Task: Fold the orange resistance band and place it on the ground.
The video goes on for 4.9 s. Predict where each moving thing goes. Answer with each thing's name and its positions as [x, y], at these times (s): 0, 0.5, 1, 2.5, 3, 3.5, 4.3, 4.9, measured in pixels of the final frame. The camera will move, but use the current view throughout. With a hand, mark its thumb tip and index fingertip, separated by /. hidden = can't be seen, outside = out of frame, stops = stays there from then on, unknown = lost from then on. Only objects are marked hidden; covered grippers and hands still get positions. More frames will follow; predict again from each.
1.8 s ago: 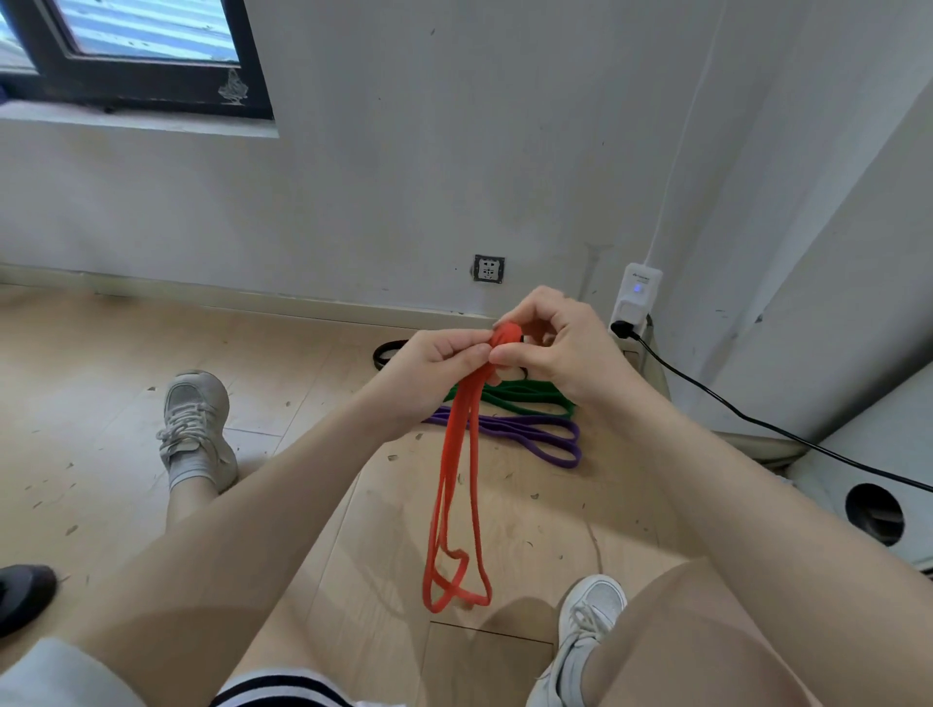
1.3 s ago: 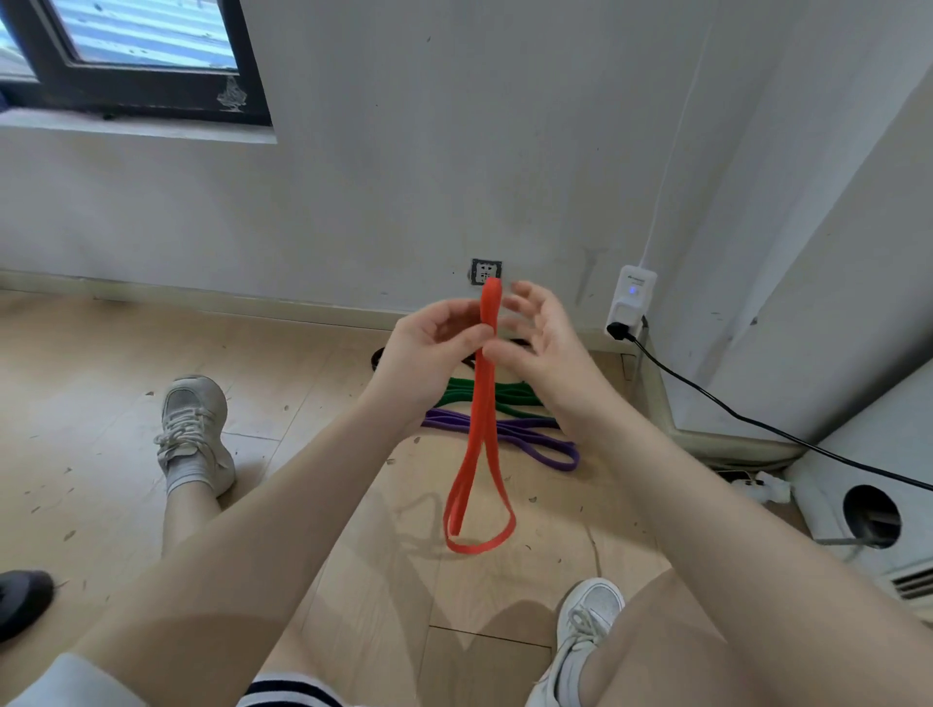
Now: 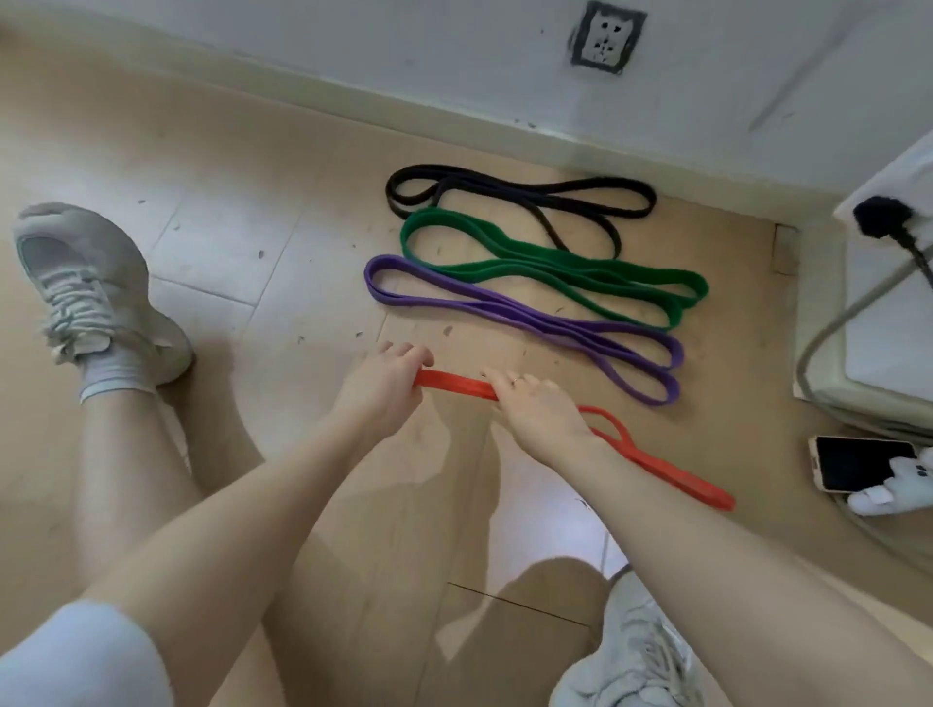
orange resistance band: [488, 389] [511, 386] [510, 381] [488, 385] [484, 375] [486, 381] [496, 373] [494, 373]
left hand: [412, 380]/[428, 358] [343, 341]/[348, 333] [488, 403]/[506, 365] [518, 429]/[529, 420] [528, 414]/[532, 409] [509, 435]/[517, 423] [533, 405]/[533, 400] [522, 410]/[528, 400]
right hand: [508, 397]/[483, 359] [432, 361]/[421, 335] [641, 439]/[655, 418] [647, 435]/[663, 427] [615, 457]/[622, 443] [591, 433]/[600, 427] [628, 536]/[626, 519] [668, 485]/[677, 477]

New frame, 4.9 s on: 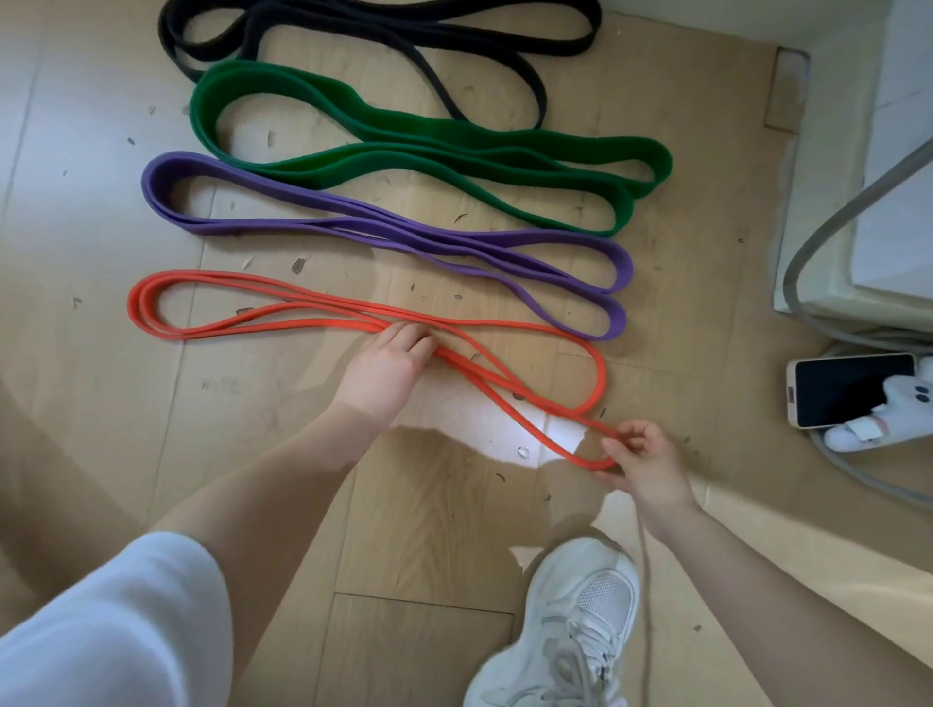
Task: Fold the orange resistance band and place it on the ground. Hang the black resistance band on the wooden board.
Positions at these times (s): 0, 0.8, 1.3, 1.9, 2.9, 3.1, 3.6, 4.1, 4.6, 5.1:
black resistance band: [386, 29] [386, 29] [386, 29] [386, 29] [409, 40] [429, 53] outside hidden hidden hidden
left hand: [412, 368]/[421, 352] [402, 379]/[408, 373] [386, 348]/[398, 337] outside [147, 20]/[136, 33] [200, 35]/[187, 52] unknown
right hand: [603, 443]/[613, 435] [595, 408]/[595, 395] [584, 401]/[575, 380] [528, 502]/[534, 466] [214, 5]/outside outside unknown

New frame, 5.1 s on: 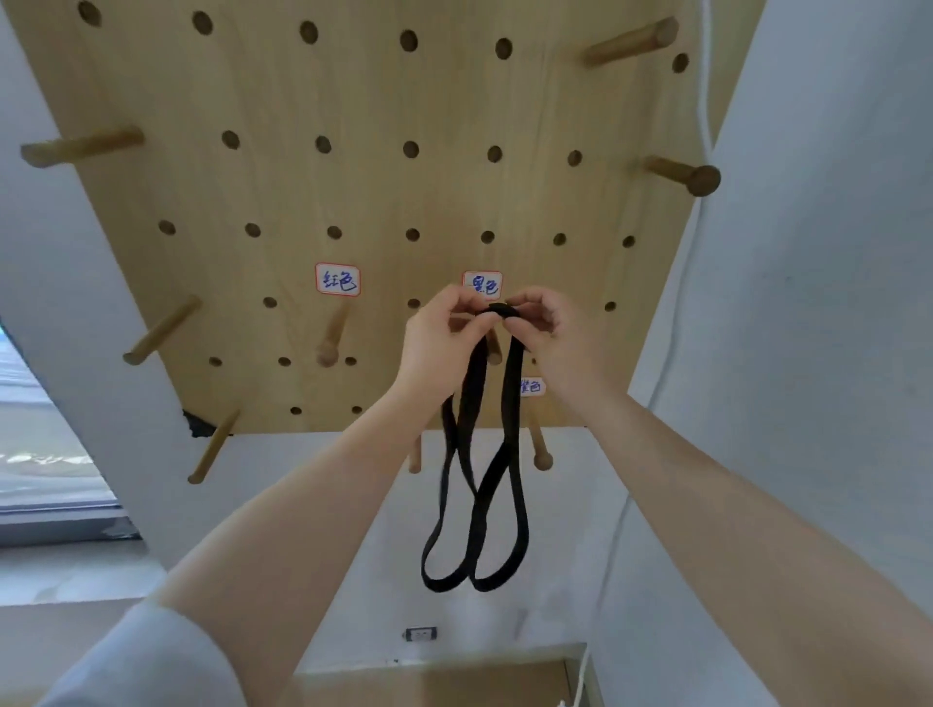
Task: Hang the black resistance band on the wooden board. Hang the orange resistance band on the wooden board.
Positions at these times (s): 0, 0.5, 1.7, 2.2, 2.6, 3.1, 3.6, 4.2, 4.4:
orange resistance band: outside outside outside outside outside outside outside [343, 451] [349, 440]
black resistance band: [481, 452] [475, 429] hidden hidden hidden [481, 416] stops
left hand: [491, 316]/[489, 310] [468, 308]/[467, 304] outside outside outside outside [125, 537]/[106, 541] [319, 311]/[329, 304] [322, 304]/[331, 303]
right hand: [502, 316]/[500, 302] [493, 305]/[488, 305] outside outside outside outside [122, 563]/[129, 551] [345, 308]/[337, 300] [354, 302]/[346, 297]

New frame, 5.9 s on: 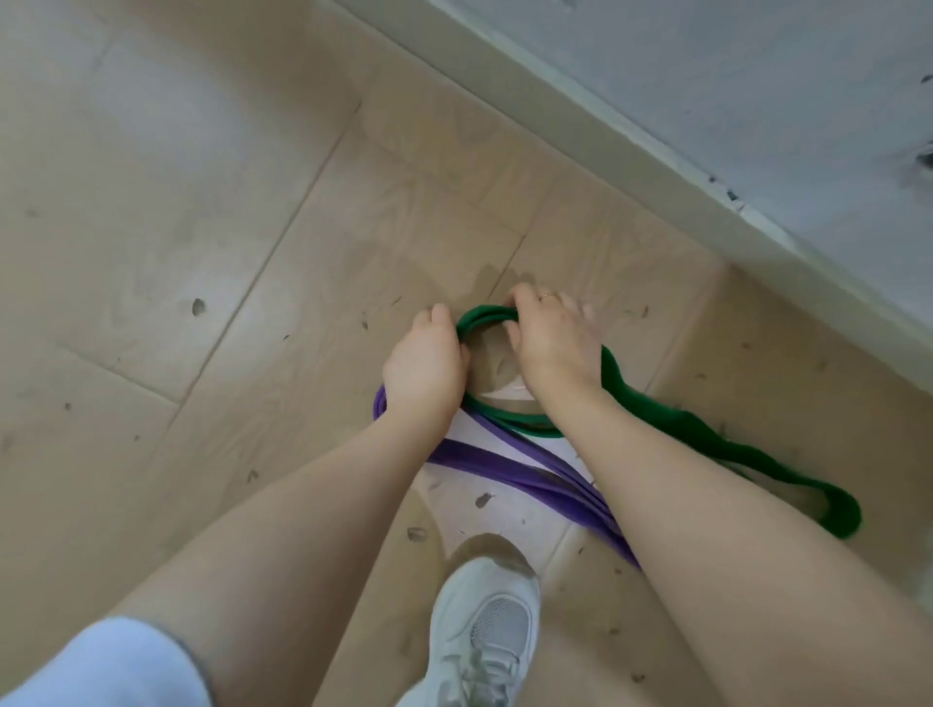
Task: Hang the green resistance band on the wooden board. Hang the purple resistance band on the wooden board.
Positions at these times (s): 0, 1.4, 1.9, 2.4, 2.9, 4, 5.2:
purple resistance band: [518, 469] [518, 469] [518, 469] [518, 469] [518, 469] [518, 469] [542, 505]

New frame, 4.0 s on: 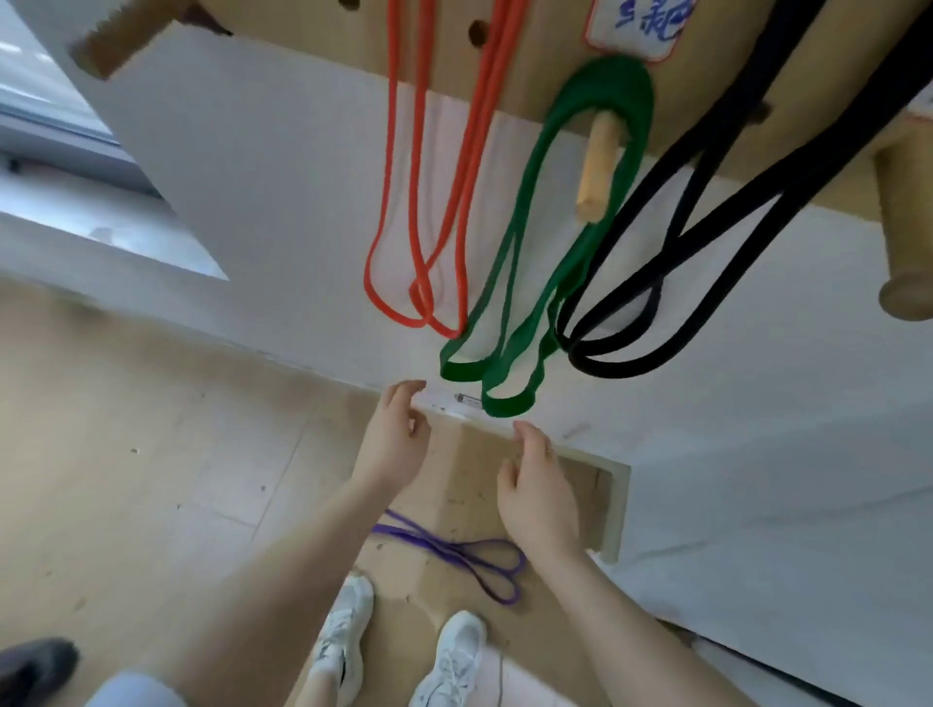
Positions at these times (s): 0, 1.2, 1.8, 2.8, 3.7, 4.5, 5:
purple resistance band: [445, 550] [412, 544] [397, 463] [755, 431] [673, 332] [706, 305] [706, 305]
left hand: [416, 414]/[425, 380] [350, 499]/[345, 499] [320, 490]/[296, 487] outside [824, 179]/[792, 174] outside unknown
right hand: [511, 460]/[517, 416] [372, 501]/[371, 493] [382, 490]/[392, 476] outside [914, 222]/[906, 209] outside unknown

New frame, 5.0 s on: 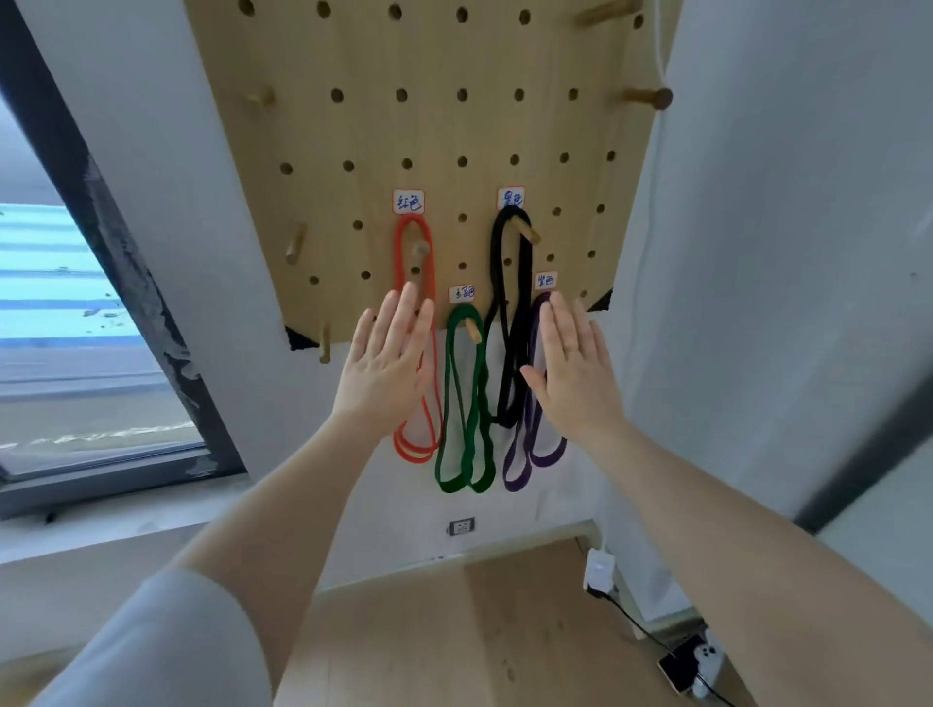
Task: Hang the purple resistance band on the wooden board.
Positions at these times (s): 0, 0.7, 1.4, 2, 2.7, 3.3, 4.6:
black resistance band: [509, 313] [509, 313] [509, 313] [509, 313] [509, 313] [509, 313] [500, 296]
left hand: [425, 352]/[417, 293] [450, 410]/[461, 358] [495, 398]/[508, 372] [491, 391]/[494, 371] [468, 407]/[491, 382] [442, 440]/[471, 403] [476, 391]/[480, 385]
right hand: [525, 363]/[549, 302] [530, 414]/[531, 373] [520, 385]/[519, 367] [508, 394]/[509, 364] [506, 393]/[490, 382] [512, 429]/[503, 408] [517, 422]/[513, 391]

